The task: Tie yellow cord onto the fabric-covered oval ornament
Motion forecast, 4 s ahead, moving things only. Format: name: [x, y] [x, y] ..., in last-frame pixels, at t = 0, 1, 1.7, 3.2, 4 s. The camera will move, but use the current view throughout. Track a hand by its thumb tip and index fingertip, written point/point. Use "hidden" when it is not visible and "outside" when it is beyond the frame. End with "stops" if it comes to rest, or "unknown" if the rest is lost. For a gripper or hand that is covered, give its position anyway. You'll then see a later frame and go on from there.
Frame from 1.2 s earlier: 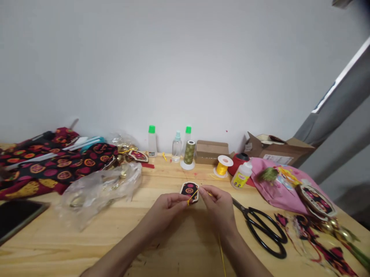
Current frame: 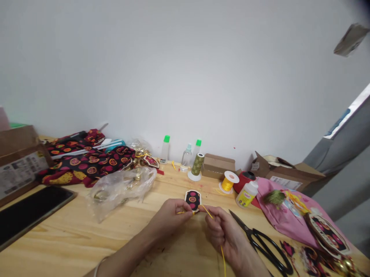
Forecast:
length of yellow cord: [221, 246] [192, 213] [191, 212] [195, 232] [198, 238]
left hand: [195, 212]/[193, 215] [195, 211]/[191, 217] [194, 206]/[190, 211] [195, 217]/[193, 198] [196, 215]/[194, 201]
right hand: [209, 209]/[204, 213] [196, 213]/[191, 214] [196, 213]/[190, 216] [194, 214]/[189, 221] [193, 210]/[193, 217]

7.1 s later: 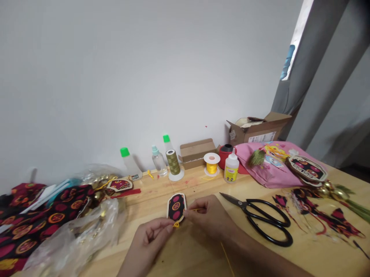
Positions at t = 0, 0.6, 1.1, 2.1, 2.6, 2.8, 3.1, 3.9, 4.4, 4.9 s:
length of yellow cord: [222, 245] [184, 219] [228, 257] [224, 256] [224, 257] [223, 256] [227, 260] [228, 262] [230, 262] outside
right hand: [185, 213]/[182, 218] [179, 224]/[177, 221] [182, 215]/[179, 222] [183, 208]/[179, 215] [183, 207]/[180, 212] [183, 209]/[181, 215] [182, 214]/[179, 223] [183, 209]/[180, 216] [185, 209]/[182, 214] [179, 225]/[177, 224]

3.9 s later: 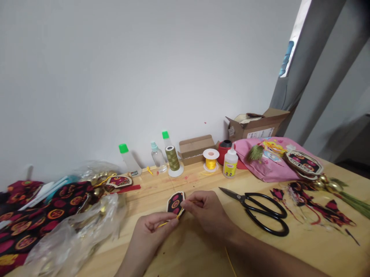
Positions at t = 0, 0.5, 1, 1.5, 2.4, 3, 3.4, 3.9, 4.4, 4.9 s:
small fabric-covered oval ornament: [176, 204] [176, 204] [173, 207] [172, 211] [172, 208] [176, 209] stops
length of yellow cord: [227, 251] [228, 251] outside outside [234, 274] [235, 274] [234, 269] stops
left hand: [179, 220]/[178, 219] [180, 219]/[179, 216] [178, 218]/[178, 214] [178, 221]/[181, 216] [179, 222]/[181, 219] [184, 224]/[183, 226] [180, 222]/[179, 224] [184, 228]/[179, 234] [183, 229]/[174, 236] [184, 230]/[184, 231]
right hand: [182, 202]/[180, 209] [184, 202]/[182, 207] [179, 218]/[176, 217] [180, 212]/[180, 211] [179, 211]/[180, 217] [179, 211]/[185, 221] [178, 211]/[183, 221] [177, 216]/[183, 223] stops

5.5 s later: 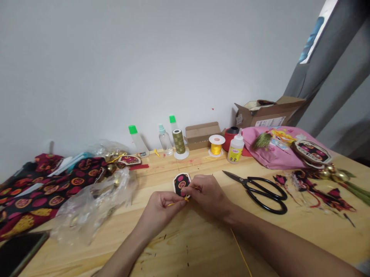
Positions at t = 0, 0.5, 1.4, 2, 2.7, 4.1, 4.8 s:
small fabric-covered oval ornament: [182, 185] [180, 184] [180, 178] [183, 179] [184, 181] [182, 179] [180, 176]
length of yellow cord: [234, 234] [216, 217] [222, 229] [201, 224] [220, 211] [215, 215] [214, 212]
left hand: [189, 201]/[187, 209] [187, 198]/[185, 204] [182, 190]/[182, 193] [184, 193]/[181, 183] [186, 195]/[183, 190] [181, 189]/[181, 196] [182, 188]/[180, 184]

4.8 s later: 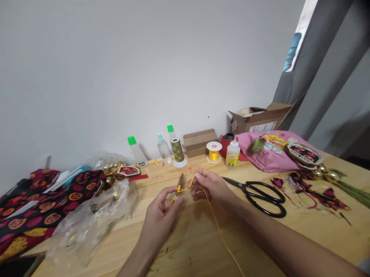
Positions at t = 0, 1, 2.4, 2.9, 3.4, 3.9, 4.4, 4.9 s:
small fabric-covered oval ornament: [180, 185] [186, 191] [186, 195] [184, 194] [184, 195] [184, 197] [185, 194] [183, 189]
length of yellow cord: [216, 220] [218, 224] [222, 223] [226, 229] [227, 230] [228, 227] [224, 226] [229, 232]
left hand: [183, 197]/[180, 193] [188, 203]/[189, 199] [187, 207]/[187, 206] [182, 206]/[183, 205] [185, 208]/[186, 213] [184, 208]/[185, 213] [190, 205]/[189, 213] [185, 201]/[187, 211]
right hand: [194, 174]/[196, 181] [195, 176]/[198, 186] [197, 174]/[201, 182] [185, 205]/[182, 203] [187, 200]/[184, 207] [189, 195]/[190, 202] [191, 210]/[178, 210] [188, 203]/[187, 207]

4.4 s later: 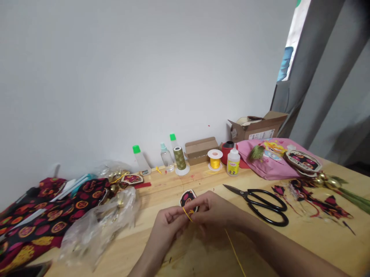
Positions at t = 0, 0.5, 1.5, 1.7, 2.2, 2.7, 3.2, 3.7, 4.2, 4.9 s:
small fabric-covered oval ornament: [188, 202] [187, 197] [187, 195] [187, 195] [187, 198] [188, 198] [188, 194] [188, 196] [189, 197] [190, 200]
length of yellow cord: [227, 234] [232, 241] [229, 241] [202, 236] [205, 200] [228, 232] [223, 218] [192, 195] [224, 221] [223, 221]
left hand: [194, 213]/[193, 221] [189, 208]/[190, 219] [186, 209]/[187, 207] [188, 209]/[184, 204] [186, 210]/[181, 205] [191, 216]/[189, 211] [187, 208]/[188, 207] [186, 205]/[186, 209] [189, 207]/[188, 212] [189, 209]/[188, 207]
right hand: [195, 217]/[181, 217] [191, 211]/[190, 215] [191, 209]/[188, 213] [190, 210]/[185, 214] [218, 192]/[220, 200] [195, 220]/[196, 221] [198, 188]/[196, 198] [195, 189]/[194, 197] [198, 184]/[196, 193] [200, 180]/[199, 191]

